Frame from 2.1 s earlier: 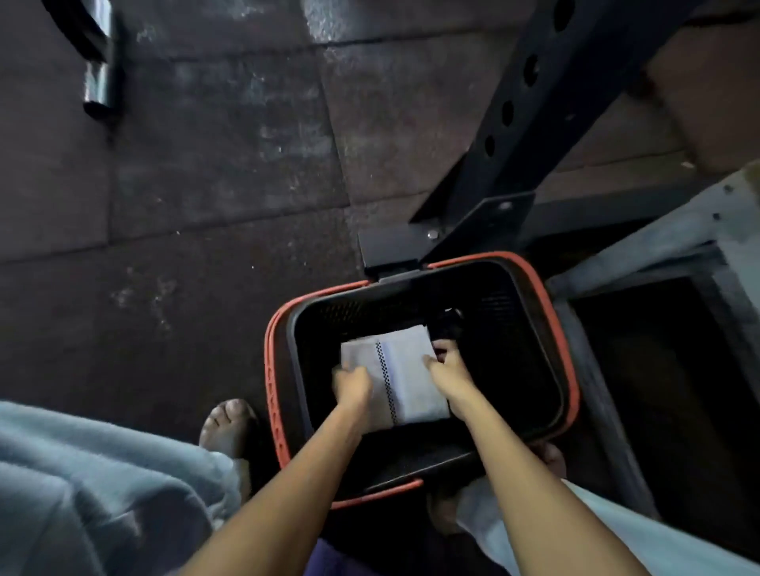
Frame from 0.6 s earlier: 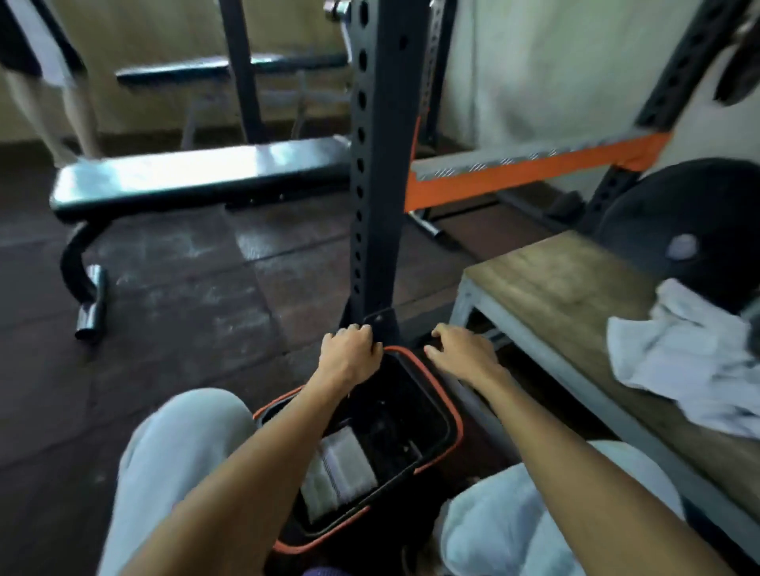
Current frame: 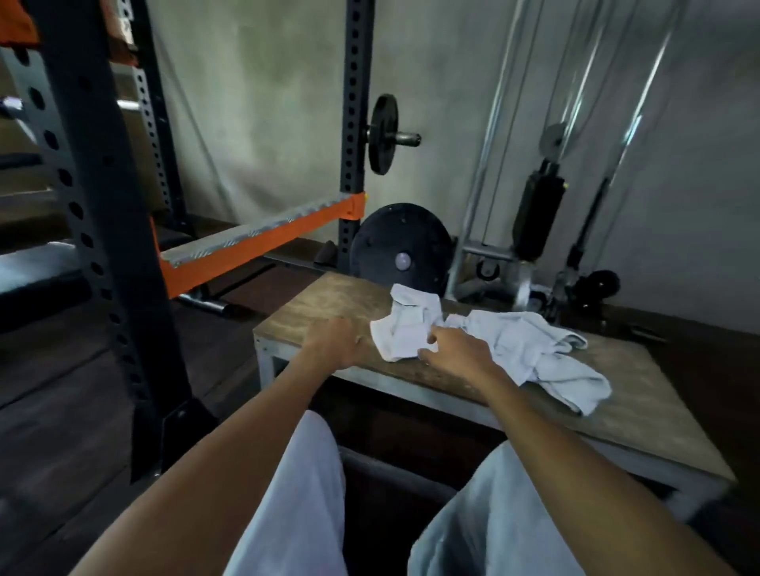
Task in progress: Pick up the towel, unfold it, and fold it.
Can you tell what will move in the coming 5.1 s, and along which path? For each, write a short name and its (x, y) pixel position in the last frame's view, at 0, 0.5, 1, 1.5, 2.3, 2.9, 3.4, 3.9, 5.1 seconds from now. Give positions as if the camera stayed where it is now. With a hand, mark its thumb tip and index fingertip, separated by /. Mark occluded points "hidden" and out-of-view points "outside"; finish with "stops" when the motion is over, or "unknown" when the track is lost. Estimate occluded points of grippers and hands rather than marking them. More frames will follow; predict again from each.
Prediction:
white towel with checkered stripe: (405, 322) (405, 322) (412, 313) (408, 301) (460, 248) (488, 218) (466, 241) (487, 153) (443, 395)
left hand: (364, 337)/(351, 331) (402, 350)/(397, 338) (400, 330)/(400, 330) (397, 279)/(390, 287) (394, 151)/(394, 156) (409, 33)/(408, 38) (412, 96)/(409, 99) (410, 6)/(411, 12) (368, 346)/(368, 351)
right hand: (421, 348)/(429, 340) (446, 346)/(444, 348) (413, 336)/(412, 334) (465, 256)/(459, 260) (566, 169)/(568, 169) (647, 31)/(647, 32) (591, 105)/(589, 107) (652, 24)/(650, 26) (497, 343)/(494, 346)

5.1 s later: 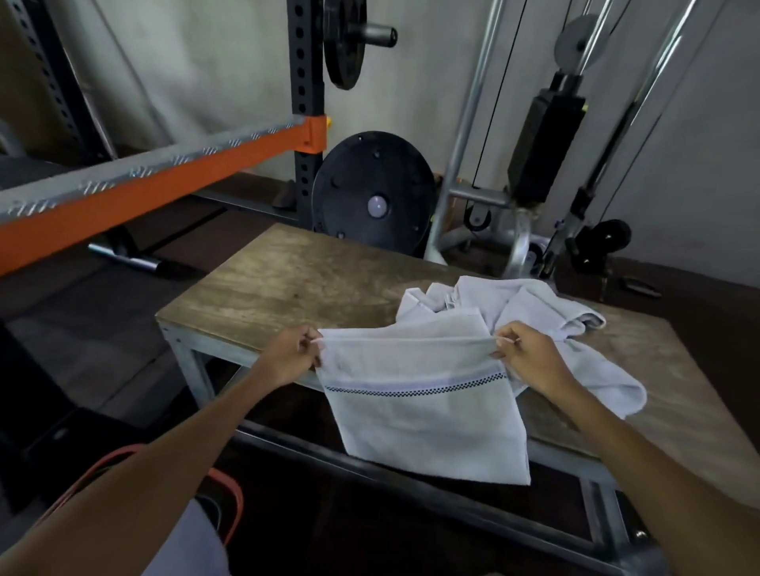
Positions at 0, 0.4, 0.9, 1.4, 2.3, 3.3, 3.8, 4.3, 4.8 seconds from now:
white towel with checkered stripe: (422, 398) (418, 386) (420, 384) (417, 384) (416, 383) (509, 188) (541, 240) (508, 260) (505, 345)
left hand: (318, 341)/(317, 348) (322, 329)/(322, 332) (330, 325)/(329, 328) (330, 325)/(329, 325) (330, 324)/(332, 325) (362, 21)/(356, 45) (395, 47)/(389, 54) (411, 144)/(408, 145) (372, 325)/(379, 324)
right hand: (499, 337)/(496, 342) (476, 316)/(466, 311) (474, 320)/(472, 311) (475, 326)/(474, 321) (478, 316)/(473, 312) outside outside (672, 187)/(667, 190) (641, 386)/(635, 384)

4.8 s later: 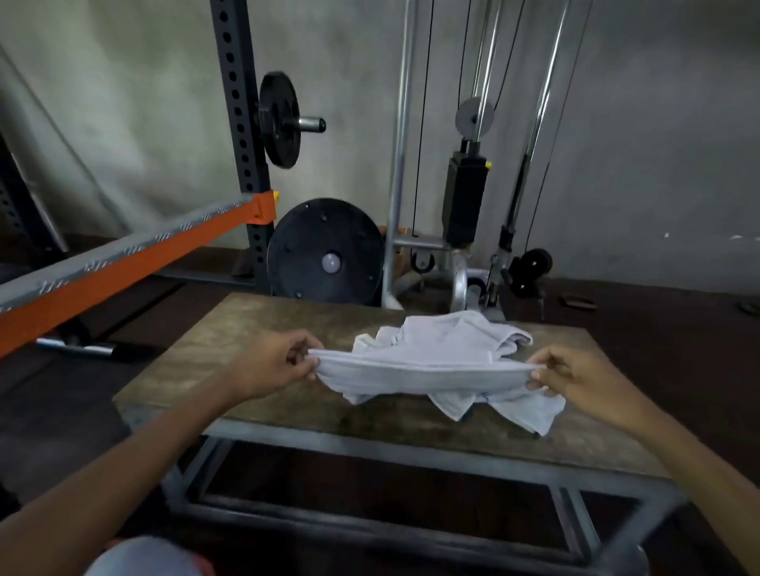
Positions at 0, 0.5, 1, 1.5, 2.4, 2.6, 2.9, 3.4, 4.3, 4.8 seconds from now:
white towel with checkered stripe: (425, 368) (417, 392) (417, 387) (419, 386) (393, 279) (380, 274) (373, 367) (382, 379) (382, 399) (377, 400)
left hand: (315, 370)/(320, 368) (333, 370)/(337, 368) (346, 354)/(347, 354) (347, 358)/(346, 357) (274, 230)/(272, 233) (270, 254)/(270, 253) (276, 321)/(271, 321) (292, 393)/(296, 388) (357, 397)/(346, 369) (278, 397)/(276, 389)
right hand: (534, 383)/(528, 383) (499, 374)/(495, 372) (485, 356)/(484, 359) (487, 351)/(485, 353) (503, 226)/(501, 222) (497, 260)/(492, 262) (472, 320)/(472, 325) (473, 411)/(469, 405) (407, 394)/(423, 362) (405, 372)/(428, 350)

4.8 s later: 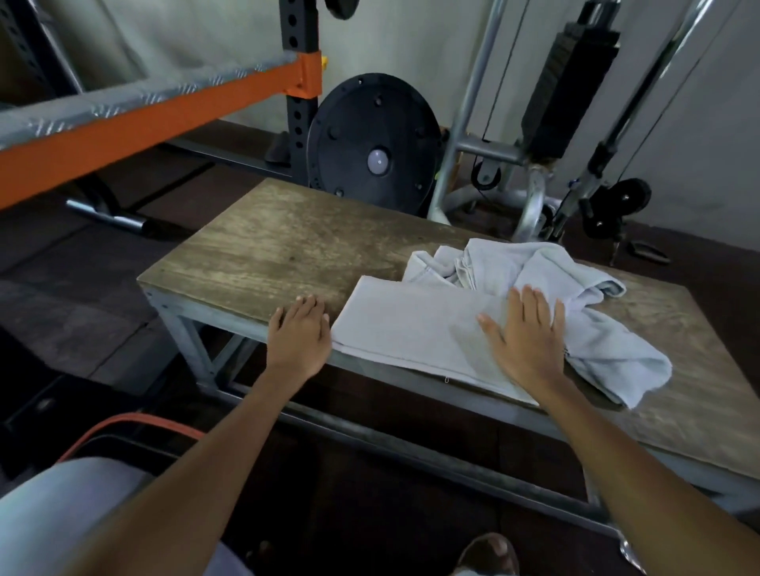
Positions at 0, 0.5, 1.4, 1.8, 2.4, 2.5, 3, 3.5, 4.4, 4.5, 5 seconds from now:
white towel with checkered stripe: (433, 335) (423, 335) (465, 327) (486, 323) (493, 338) (494, 337) (492, 350) (477, 343) (344, 303) (332, 293) (329, 296)
left hand: (321, 313)/(318, 302) (361, 312)/(334, 299) (396, 325)/(390, 313) (503, 360)/(508, 342) (538, 403)/(536, 392) (549, 397)/(540, 386) (473, 302)/(460, 302) (500, 298)/(478, 300) (311, 264)/(314, 273) (302, 257)/(304, 269) (273, 282)/(267, 304)
right hand: (478, 310)/(505, 288) (374, 287)/(370, 276) (452, 244)/(448, 249) (516, 275)/(518, 263) (543, 316)/(542, 308) (541, 316)/(543, 306) (538, 324)/(550, 328) (506, 303)/(506, 282) (377, 259)/(379, 257) (366, 256)/(370, 253) (324, 282)/(333, 260)

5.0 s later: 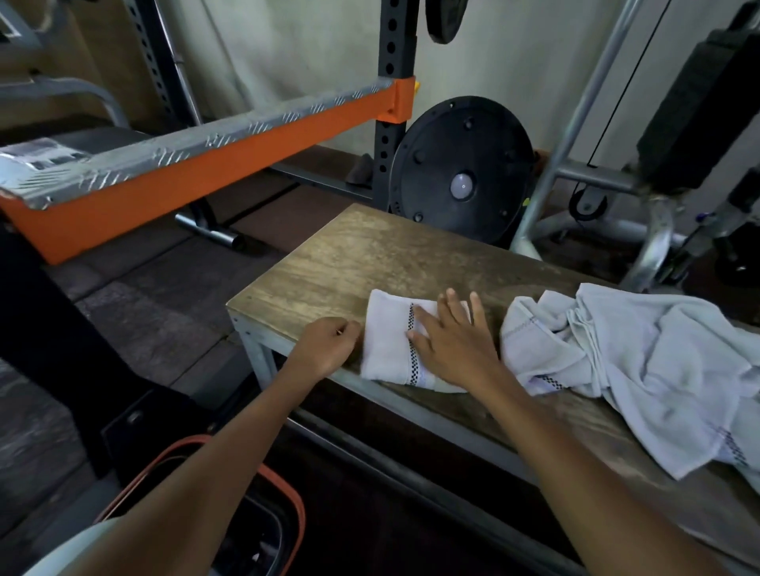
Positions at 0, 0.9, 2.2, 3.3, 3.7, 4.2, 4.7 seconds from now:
white towel with checkered stripe: (416, 341) (421, 340) (421, 341) (415, 339) (386, 336) stops
left hand: (358, 322)/(351, 348) (381, 367)/(380, 382) (363, 317)/(359, 335) (424, 326)/(409, 295) (404, 318)/(397, 289) (411, 320)/(402, 293) (412, 319)/(403, 293)
right hand: (413, 327)/(421, 299) (388, 336)/(388, 302) (401, 333)/(419, 303) (446, 353)/(467, 373) (414, 360)/(416, 365) (422, 378)/(419, 387) (432, 365)/(429, 359)

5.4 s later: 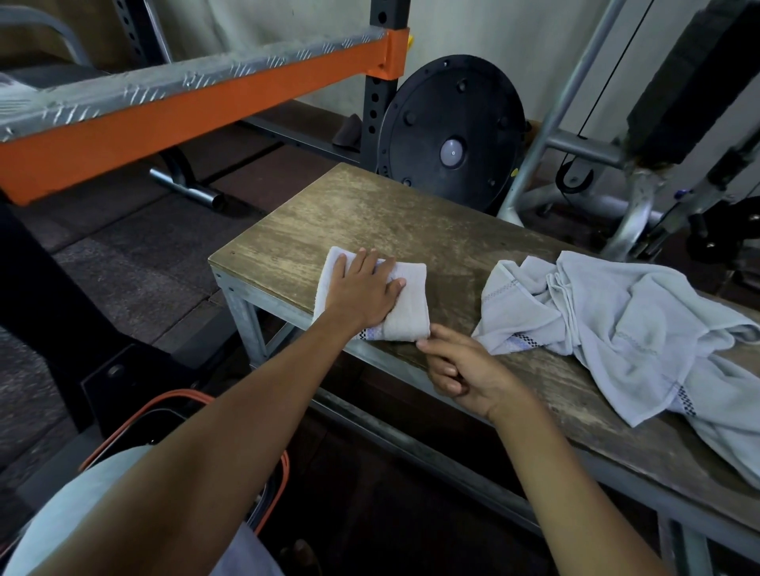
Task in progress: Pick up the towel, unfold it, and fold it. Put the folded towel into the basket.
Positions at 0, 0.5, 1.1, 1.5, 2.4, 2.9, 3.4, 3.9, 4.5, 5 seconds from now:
white towel with checkered stripe: (372, 296) (370, 295) (371, 298) (371, 298) (376, 301) (370, 315) (284, 318) outside outside outside
left hand: (397, 278)/(389, 255) (396, 278)/(389, 254) (398, 279)/(391, 255) (398, 279)/(391, 256) (353, 285)/(338, 255) (336, 292)/(314, 267) (159, 281)/(181, 273) outside outside outside
right hand: (415, 342)/(401, 331) (417, 336)/(401, 323) (423, 348)/(414, 347) (415, 349)/(427, 359) (413, 285)/(437, 272) (405, 302)/(419, 304) (346, 266)/(353, 271) (54, 407)/(80, 408) (147, 561)/(150, 553) (144, 559)/(159, 536)

